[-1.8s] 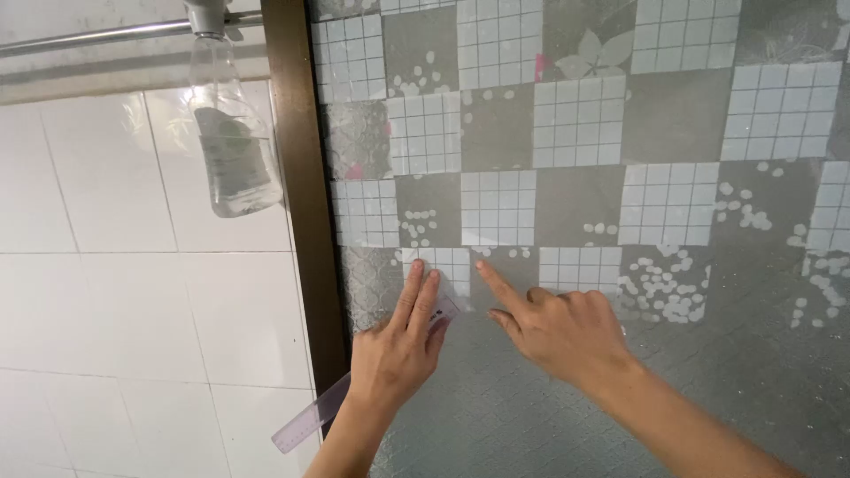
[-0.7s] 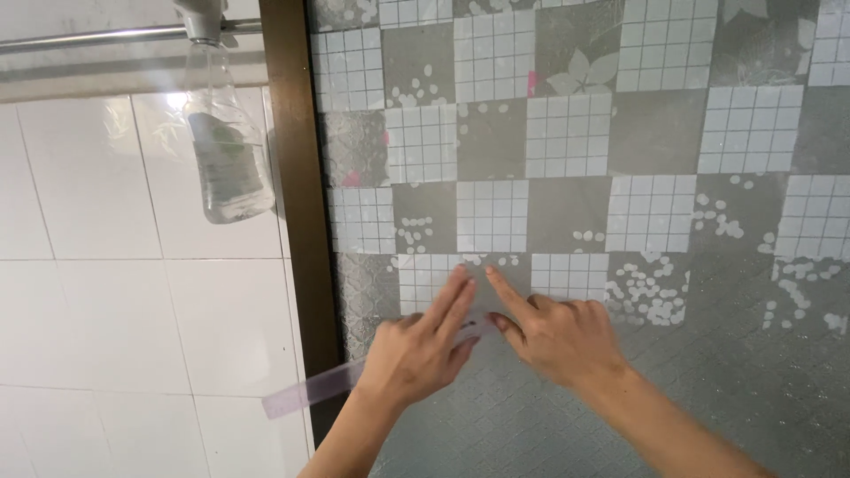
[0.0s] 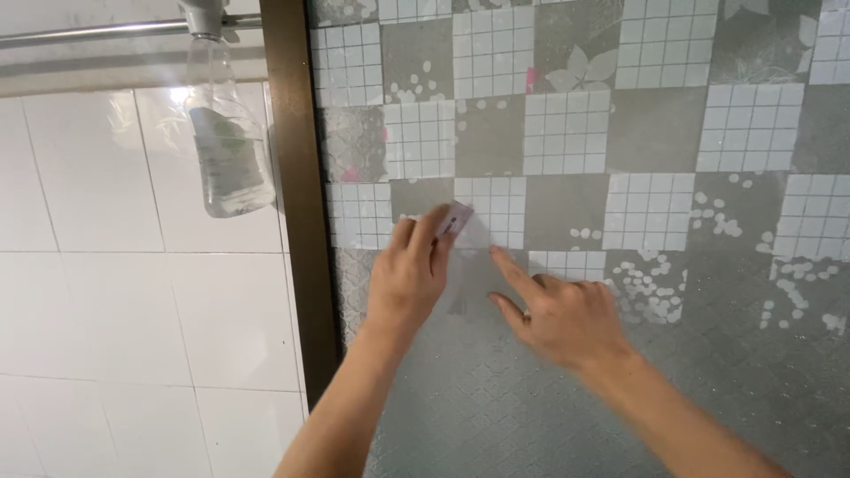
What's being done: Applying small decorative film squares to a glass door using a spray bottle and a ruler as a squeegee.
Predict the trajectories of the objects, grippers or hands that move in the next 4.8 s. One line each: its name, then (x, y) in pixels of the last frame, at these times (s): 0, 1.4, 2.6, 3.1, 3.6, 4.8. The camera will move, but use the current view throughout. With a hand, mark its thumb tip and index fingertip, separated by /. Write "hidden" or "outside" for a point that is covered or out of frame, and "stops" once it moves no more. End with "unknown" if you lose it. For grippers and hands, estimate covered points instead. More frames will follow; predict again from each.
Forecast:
translucent purple ruler: (453, 223) (469, 231) hidden (227, 296) (290, 348) hidden
clear spray bottle with white trigger: (226, 126) (226, 126) (249, 129) (285, 290) (345, 332) hidden
white grid film square: (490, 212) (490, 212) (482, 197) (485, 194) (483, 200) (484, 206)
left hand: (450, 234)/(446, 207) (466, 244)/(458, 240) (252, 44)/(214, 29) (362, 200)/(348, 203) (403, 271)/(395, 260) unknown
right hand: (502, 301)/(496, 253) (523, 282)/(523, 229) (449, 234)/(469, 244) (464, 234)/(476, 244) (476, 236)/(476, 243) (461, 229)/(461, 196)

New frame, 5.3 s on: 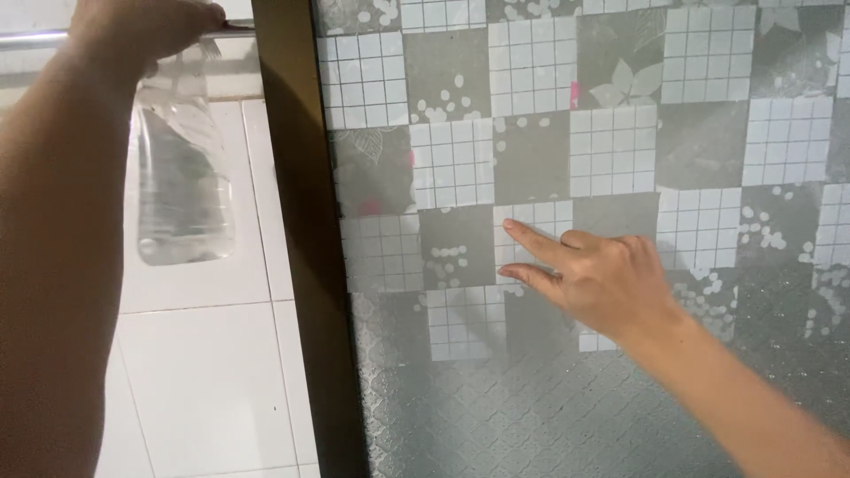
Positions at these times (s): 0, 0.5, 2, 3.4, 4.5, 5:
translucent purple ruler: hidden hidden (520, 379) (540, 380) (674, 358) (638, 333)
frosted film pieces with white dots: hidden hidden (674, 349) (679, 346) (767, 321) (762, 324)
right hand: (511, 269)/(509, 227) (504, 270)/(506, 225) (599, 284)/(589, 237) (603, 288)/(588, 236) (748, 283)/(738, 231) (749, 281)/(741, 231)

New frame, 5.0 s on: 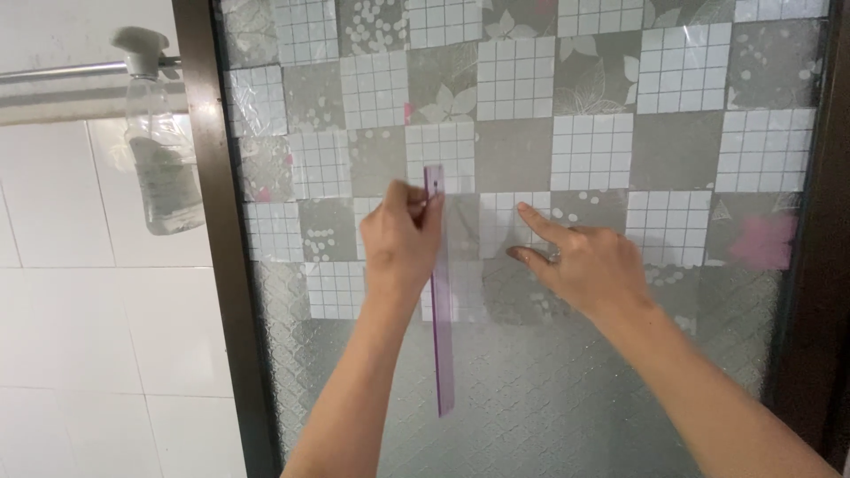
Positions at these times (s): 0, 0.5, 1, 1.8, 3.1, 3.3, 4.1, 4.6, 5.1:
translucent purple ruler: (440, 289) (442, 330) (536, 438) outside hidden hidden hidden (435, 384) (439, 377)
white grid film square: hidden hidden hidden (729, 422) (622, 349) (622, 343) (590, 284) stops
frosted film pieces with white dots: (531, 289) (526, 294) (633, 405) (678, 411) (575, 414) (603, 383) (577, 320) (562, 332) (547, 343)
left hand: (439, 203)/(426, 207) (456, 244)/(443, 248) (568, 347)/(556, 353) (665, 412)/(647, 414) (578, 380)/(528, 386) (628, 374)/(580, 354) (576, 303)/(560, 302) (551, 356)/(557, 299) (540, 338)/(542, 298)
right hand: (523, 256)/(526, 218) (523, 255)/(526, 218) (632, 354)/(641, 302) (736, 355)/(723, 320) (597, 342)/(609, 309) (593, 345)/(608, 308) (620, 319)/(602, 306) (607, 312)/(594, 298) (609, 319)/(567, 291)

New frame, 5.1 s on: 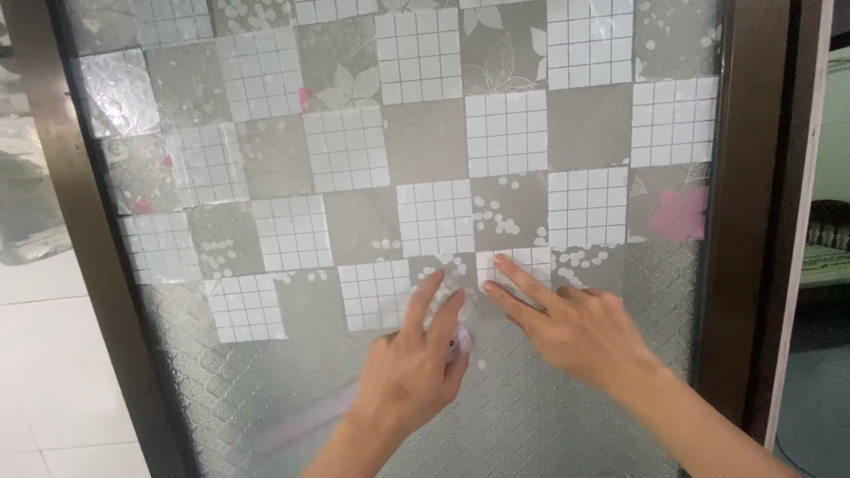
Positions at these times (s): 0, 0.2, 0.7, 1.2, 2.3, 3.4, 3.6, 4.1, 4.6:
translucent purple ruler: (352, 398) (352, 412) hidden hidden (509, 394) hidden hidden hidden hidden
clear spray bottle with white trigger: (21, 170) (21, 170) (21, 170) (21, 170) (21, 170) (21, 170) (21, 170) (34, 161) outside
white grid film square: (513, 279) (512, 280) (512, 285) (512, 285) (512, 285) (512, 285) (522, 280) (546, 282) (539, 283)
frosted film pieces with white dots: (467, 345) (481, 339) (508, 365) (565, 369) (581, 367) (560, 311) (547, 296) (585, 284) (577, 298)
left hand: (460, 340)/(459, 297) (457, 329)/(456, 314) (492, 338)/(481, 343) (527, 335)/(520, 337) (504, 288)/(495, 299) outside outside (60, 76)/(72, 73) (167, 134)/(139, 123)
right hand: (532, 310)/(487, 286) (522, 310)/(483, 286) (548, 318)/(517, 294) (578, 355)/(572, 349) (596, 331)/(603, 348) (545, 318)/(530, 308) (532, 299)/(533, 273) (547, 304)/(555, 270) (536, 303)/(541, 275)

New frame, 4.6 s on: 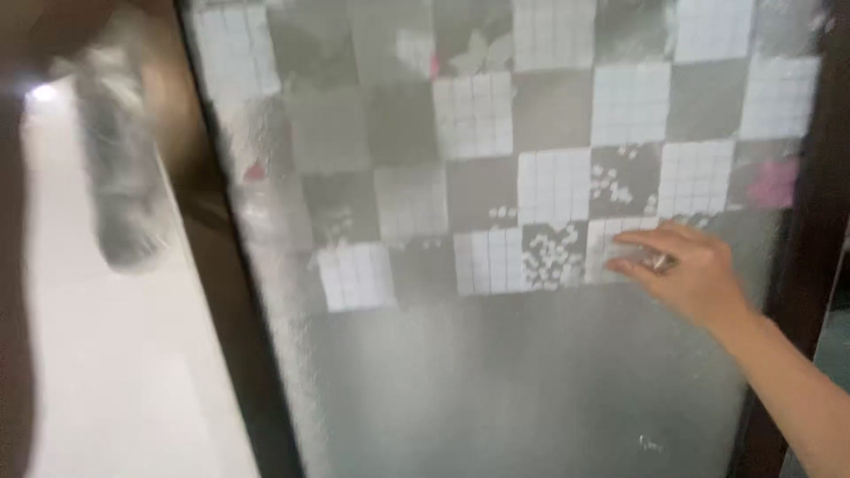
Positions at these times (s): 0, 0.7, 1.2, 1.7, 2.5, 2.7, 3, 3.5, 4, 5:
translucent purple ruler: hidden (436, 435) (465, 416) (442, 411) (401, 402) (230, 369) (21, 280) (75, 242) (230, 258) (577, 294)
clear spray bottle with white trigger: (117, 153) (503, 374) (525, 369) (515, 372) (479, 348) (313, 257) (75, 165) (101, 140) (155, 103) (159, 119)
white grid film square: (620, 250) (621, 250) (623, 252) (627, 264) (616, 265) (611, 260) (597, 252) stops
left hand: (253, 91)/(221, 78) (539, 316)/(519, 277) (572, 339)/(552, 283) (582, 324)/(562, 292) (525, 270)/(493, 247) (295, 145)/(299, 126) (58, 49)/(52, 53) (98, 59)/(25, 28) outside (555, 232)/(517, 190)
right hand: (613, 269)/(619, 242) (614, 281)/(615, 256) (625, 248)/(619, 223) (645, 266)/(638, 259) (640, 272)/(636, 248) (621, 279)/(627, 252) (599, 275)/(612, 242) (606, 287)/(604, 243) (611, 265)/(618, 232) (616, 268)/(615, 240)

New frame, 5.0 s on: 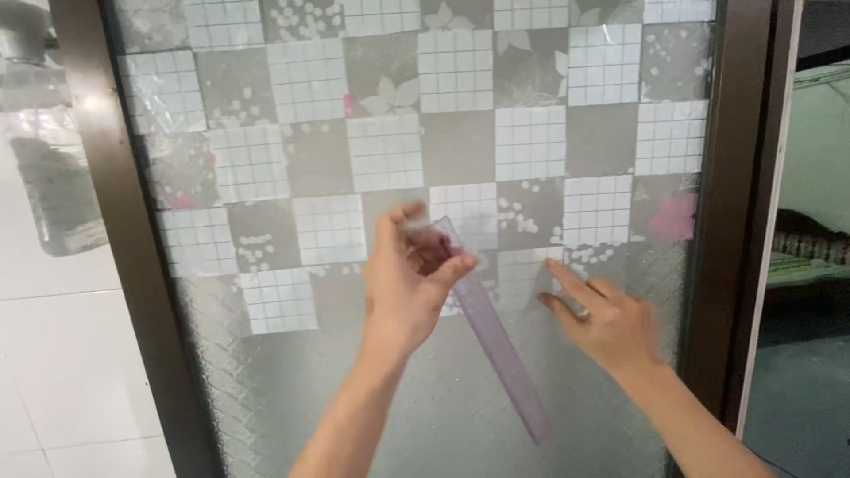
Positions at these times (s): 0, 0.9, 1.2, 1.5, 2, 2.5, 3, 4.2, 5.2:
translucent purple ruler: (489, 329) (550, 379) (561, 370) (572, 261) (537, 383) (517, 380) (517, 378) (571, 273) hidden
frosted film pieces with white dots: hidden hidden hidden hidden hidden hidden hidden (639, 320) (656, 343)
left hand: (466, 264)/(431, 221) (546, 275)/(545, 256) (558, 272)/(554, 252) (570, 270)/(573, 249) (528, 296)/(517, 276) (518, 280)/(511, 262) (513, 276)/(511, 257) (568, 280)/(572, 261) (700, 372)/(629, 323)
right hand: (554, 300)/(551, 271) (575, 306)/(583, 280) (582, 304)/(589, 284) (582, 304)/(585, 287) (573, 308)/(585, 287) (570, 311)/(583, 287) (572, 312)/(583, 289) (599, 297)/(611, 271) (641, 294)/(618, 289)

